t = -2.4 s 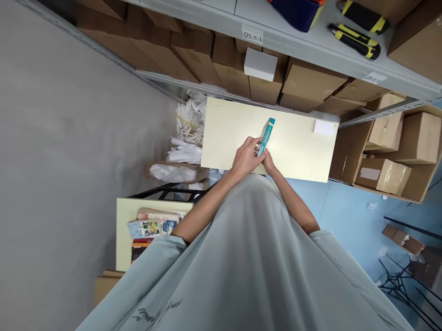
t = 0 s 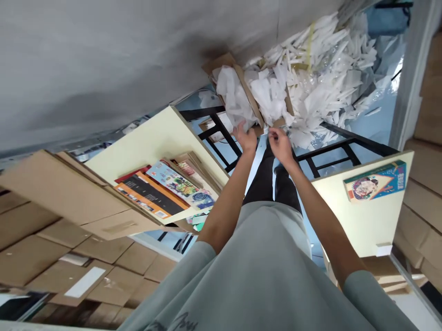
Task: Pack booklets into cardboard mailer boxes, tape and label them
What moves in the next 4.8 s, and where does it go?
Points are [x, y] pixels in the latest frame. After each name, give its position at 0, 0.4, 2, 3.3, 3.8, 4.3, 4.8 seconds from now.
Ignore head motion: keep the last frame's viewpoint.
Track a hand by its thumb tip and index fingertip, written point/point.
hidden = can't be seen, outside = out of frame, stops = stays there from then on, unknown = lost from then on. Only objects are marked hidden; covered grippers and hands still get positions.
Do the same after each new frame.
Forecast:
translucent white foam wrap: [235, 101] [235, 104] [374, 258] [350, 220] [341, 212] [339, 214] [333, 208]
left hand: [251, 129]/[246, 121] [240, 118]/[241, 115] [396, 253]/[379, 240] unknown
right hand: [267, 133]/[266, 130] [246, 121]/[245, 109] unknown

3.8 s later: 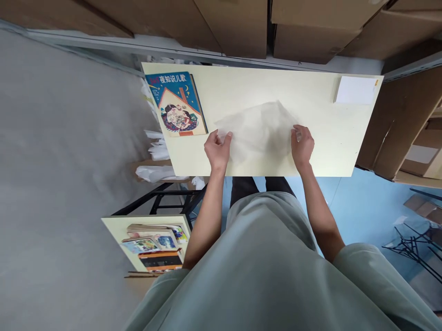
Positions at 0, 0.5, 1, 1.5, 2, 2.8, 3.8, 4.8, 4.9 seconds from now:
blue picture booklet: [176, 104] [176, 104] [176, 104] [171, 105] [167, 107] [245, 133] [243, 131] [237, 132] [234, 132]
translucent white foam wrap: [257, 133] [264, 135] [268, 134] [278, 134] [278, 134] [278, 134] [266, 124] [246, 133] [244, 133]
left hand: [229, 130]/[224, 135] [241, 123]/[231, 121] [260, 131]/[249, 110] [172, 116]/[163, 107] [147, 107]/[154, 118] [236, 137]/[235, 138] [227, 133]/[226, 134] [220, 129]/[223, 133] [220, 128]/[222, 132]
right hand: [295, 130]/[291, 128] [301, 139]/[300, 131] [284, 128]/[294, 112] [206, 132]/[205, 108] [179, 123]/[197, 111] [257, 140]/[260, 136] [263, 138]/[262, 139] [239, 128]/[250, 135] [232, 132]/[243, 131]

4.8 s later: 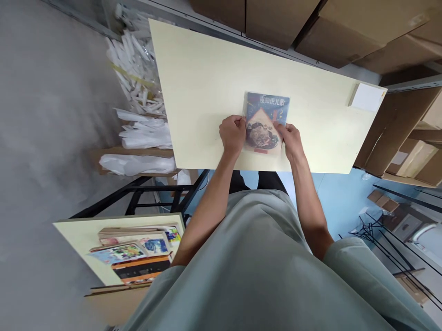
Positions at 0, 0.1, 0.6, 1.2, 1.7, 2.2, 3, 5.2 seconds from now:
blue picture booklet: [264, 123] [263, 123] [274, 125] [273, 128] [223, 101] [192, 80] [206, 67] [206, 67]
translucent white foam wrap: [264, 125] [262, 125] [270, 125] [268, 129] [227, 99] [195, 81] [206, 70] [206, 70]
large flattened cardboard carton: [116, 308] [116, 308] [116, 308] [116, 308] [116, 308] [116, 308] [116, 308] [148, 323]
left hand: [242, 118]/[244, 122] [242, 117]/[243, 121] [250, 120]/[247, 128] [261, 128]/[260, 136] [221, 119]/[217, 116] [213, 105]/[215, 81] outside/[155, 303] unknown
right hand: [270, 119]/[275, 127] [265, 122]/[270, 123] [285, 134]/[278, 129] [287, 134]/[284, 129] [200, 127]/[211, 108] [190, 63]/[205, 84] outside/[152, 256] [184, 303]/[186, 299]

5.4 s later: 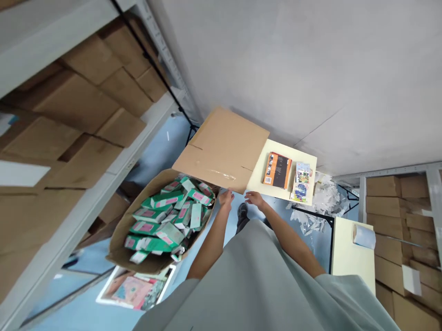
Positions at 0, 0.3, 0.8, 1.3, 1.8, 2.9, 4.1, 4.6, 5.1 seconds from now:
left hand: [234, 186]/[233, 188] [277, 209]/[273, 209] outside outside unknown
right hand: [244, 195]/[245, 195] [280, 207]/[280, 208] outside unknown

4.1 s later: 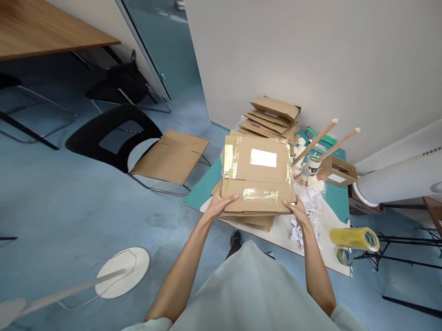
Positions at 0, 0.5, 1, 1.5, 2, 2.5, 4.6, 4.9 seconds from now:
stack of flattened cardboard boxes: [258, 175] [252, 241] hidden hidden hidden hidden hidden hidden
cardboard mailer box with white label: [260, 175] [261, 254] hidden hidden hidden hidden hidden hidden
left hand: [240, 195]/[231, 184] outside unknown
right hand: [283, 201]/[287, 195] [307, 279]/[298, 248] outside unknown

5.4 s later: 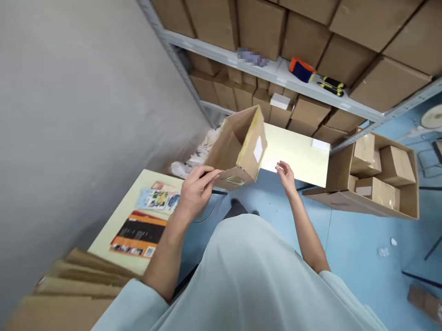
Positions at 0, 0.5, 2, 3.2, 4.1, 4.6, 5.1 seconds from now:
cardboard mailer box with white label: [238, 149] [274, 146] [299, 138] [294, 141] [289, 145] [284, 140] [289, 142]
left hand: [212, 177]/[222, 173] [281, 137]/[286, 145] [280, 141]/[284, 139] [287, 138]/[284, 135] [280, 137]/[276, 138] [277, 131]/[271, 134] [284, 129]/[281, 129]
right hand: [276, 166]/[278, 162] [316, 152]/[318, 156] [318, 141]/[317, 142] [305, 145]/[305, 148] [304, 147]/[304, 145] [299, 139]/[299, 139] [305, 139]/[302, 145]

